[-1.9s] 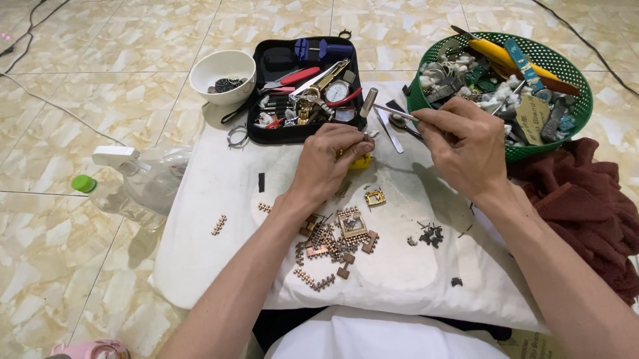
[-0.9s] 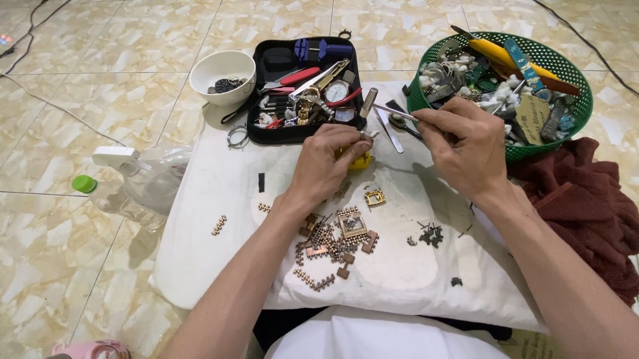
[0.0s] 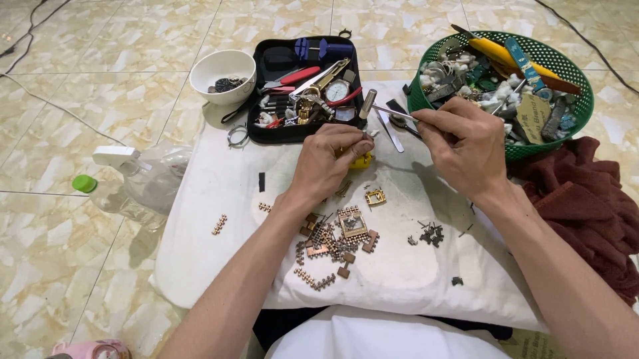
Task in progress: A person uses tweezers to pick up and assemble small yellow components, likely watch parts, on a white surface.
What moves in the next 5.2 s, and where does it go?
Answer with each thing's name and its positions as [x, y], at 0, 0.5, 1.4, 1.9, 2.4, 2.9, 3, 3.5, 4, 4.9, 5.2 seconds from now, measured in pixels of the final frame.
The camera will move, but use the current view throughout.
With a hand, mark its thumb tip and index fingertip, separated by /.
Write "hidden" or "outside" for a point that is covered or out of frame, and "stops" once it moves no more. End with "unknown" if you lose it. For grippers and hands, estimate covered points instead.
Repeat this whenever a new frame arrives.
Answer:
small metal watchmaker's hammer: [393, 112] [396, 117] [399, 108] [397, 116] [395, 123] [400, 117] [400, 117] [383, 125] [372, 135] stops
right hand: [425, 120]/[415, 114] [429, 120]/[419, 116] [435, 113]/[422, 110] [429, 117]/[420, 117] [427, 123]/[419, 124] [432, 117]/[422, 120] [435, 120]/[423, 120] [410, 131]/[402, 128] [380, 161]/[376, 145] [368, 172]/[369, 167] [372, 178]/[369, 170]

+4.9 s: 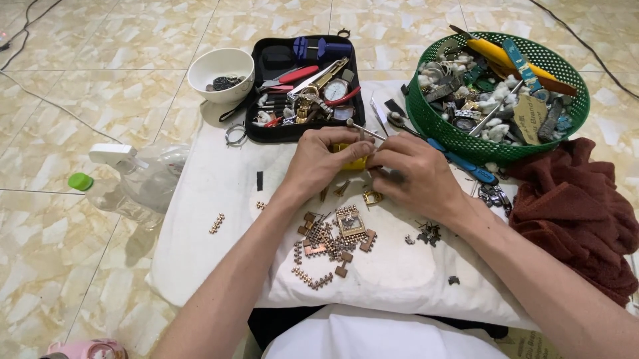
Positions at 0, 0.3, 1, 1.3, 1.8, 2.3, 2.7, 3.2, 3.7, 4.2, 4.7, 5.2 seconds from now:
yellow watch band holder block: [352, 159] [356, 159] [355, 159] [355, 159] [350, 155] [341, 149] [335, 146] [336, 156] [338, 157] [341, 159] [345, 165] [345, 165]
small gold watch band link piece: hidden hidden hidden hidden hidden hidden hidden hidden hidden hidden [354, 142] [370, 145]
left hand: [374, 148]/[370, 141] [373, 145]/[370, 139] [369, 143]/[368, 139] [368, 142]/[368, 140] [353, 128]/[350, 133] [331, 111]/[332, 120] [313, 107]/[317, 113] [321, 109]/[327, 117] [328, 113]/[331, 123] [332, 114]/[335, 124] [357, 124]/[350, 128] [370, 150]/[368, 141]
right hand: [367, 171]/[369, 166] [371, 177]/[368, 169] [376, 181]/[366, 178] [383, 176]/[367, 172] [382, 163]/[373, 160] [381, 165]/[369, 161] [380, 164]/[366, 162] [371, 173]/[357, 176] [379, 165]/[365, 163] [387, 159]/[371, 155] [389, 150]/[376, 141] [385, 147]/[378, 133]

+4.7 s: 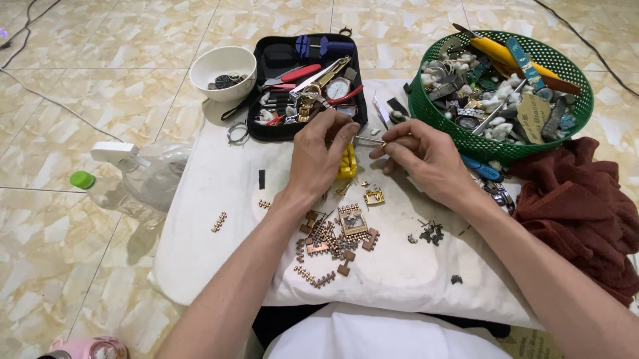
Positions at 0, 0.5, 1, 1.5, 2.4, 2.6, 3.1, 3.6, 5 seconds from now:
small gold watch band link piece: [356, 141] [373, 144] [372, 144] [369, 143] [373, 144] stops
left hand: [360, 123]/[353, 127] [373, 149]/[371, 140] [365, 150]/[366, 142] [365, 144]/[360, 138] [366, 148]/[359, 142] [366, 148]/[359, 142] [367, 149]/[360, 142] [369, 155]/[363, 146] [368, 135]/[373, 122]

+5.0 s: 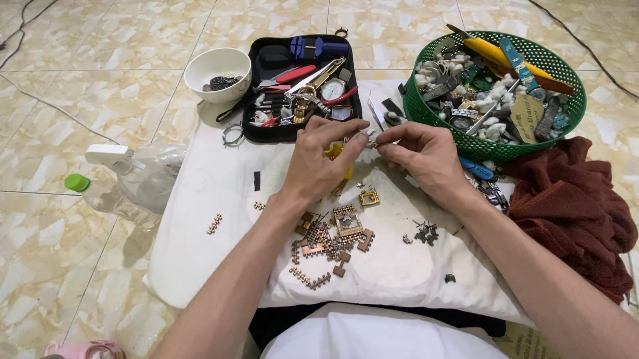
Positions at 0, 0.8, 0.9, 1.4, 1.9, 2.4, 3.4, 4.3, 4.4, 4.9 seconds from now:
small gold watch band link piece: [372, 143] [373, 144] [372, 145] [373, 146] [377, 142] [379, 141] [383, 136] stops
left hand: [363, 135]/[368, 123] [364, 148]/[372, 136] [362, 148]/[369, 137] [365, 149]/[373, 143] [373, 151]/[376, 145] [373, 152]/[374, 145] [374, 150]/[376, 145] [379, 151]/[378, 145] stops
right hand: [384, 152]/[380, 140] [381, 155]/[378, 141] [381, 156]/[379, 142] [380, 148]/[376, 139] [384, 142]/[380, 134] [385, 139]/[379, 132] [391, 133]/[384, 134] [397, 137]/[393, 140] [396, 137]/[392, 139] [396, 137]/[388, 140]

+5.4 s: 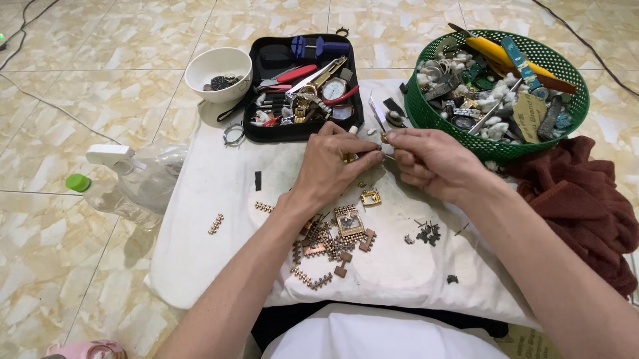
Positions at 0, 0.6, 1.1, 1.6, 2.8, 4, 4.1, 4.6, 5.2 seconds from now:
small gold watch band link piece: [384, 137] [379, 144] [380, 139] [363, 141] [359, 148] [358, 147] [358, 148] hidden hidden
left hand: [379, 151]/[378, 145] [375, 153]/[376, 145] [363, 135]/[367, 129] [360, 135]/[369, 126] [352, 150]/[352, 144] [348, 155]/[356, 142] [347, 154]/[356, 141] [340, 142]/[359, 129] [340, 144]/[358, 132]
right hand: [391, 136]/[386, 140] [389, 139]/[380, 138] [389, 141]/[384, 138] [371, 152]/[364, 143] [360, 169]/[357, 140] [371, 159]/[366, 154] [372, 160]/[366, 153] [371, 166]/[369, 153] [372, 166]/[367, 159]

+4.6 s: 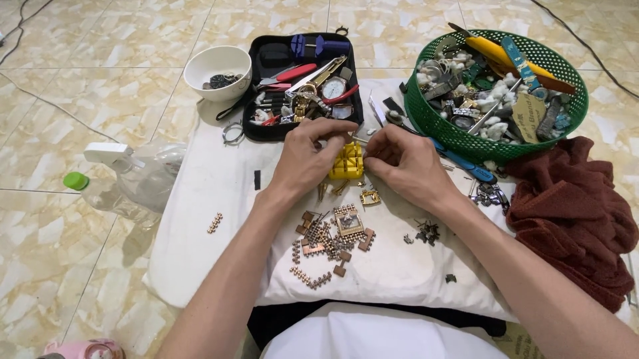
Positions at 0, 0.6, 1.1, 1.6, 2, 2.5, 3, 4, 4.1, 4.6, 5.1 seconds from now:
left hand: [338, 141]/[357, 128] [339, 144]/[356, 131] [339, 152]/[357, 132] [332, 136]/[359, 123] [339, 128]/[334, 113] [347, 136]/[350, 110] [355, 130]/[356, 121] [359, 137]/[359, 131] stops
right hand: [369, 165]/[368, 152] [371, 165]/[365, 158] [369, 165]/[368, 155] [368, 165]/[365, 154] [366, 163]/[366, 154] [345, 179]/[356, 136] [360, 176]/[371, 150] [361, 177]/[372, 156] stops

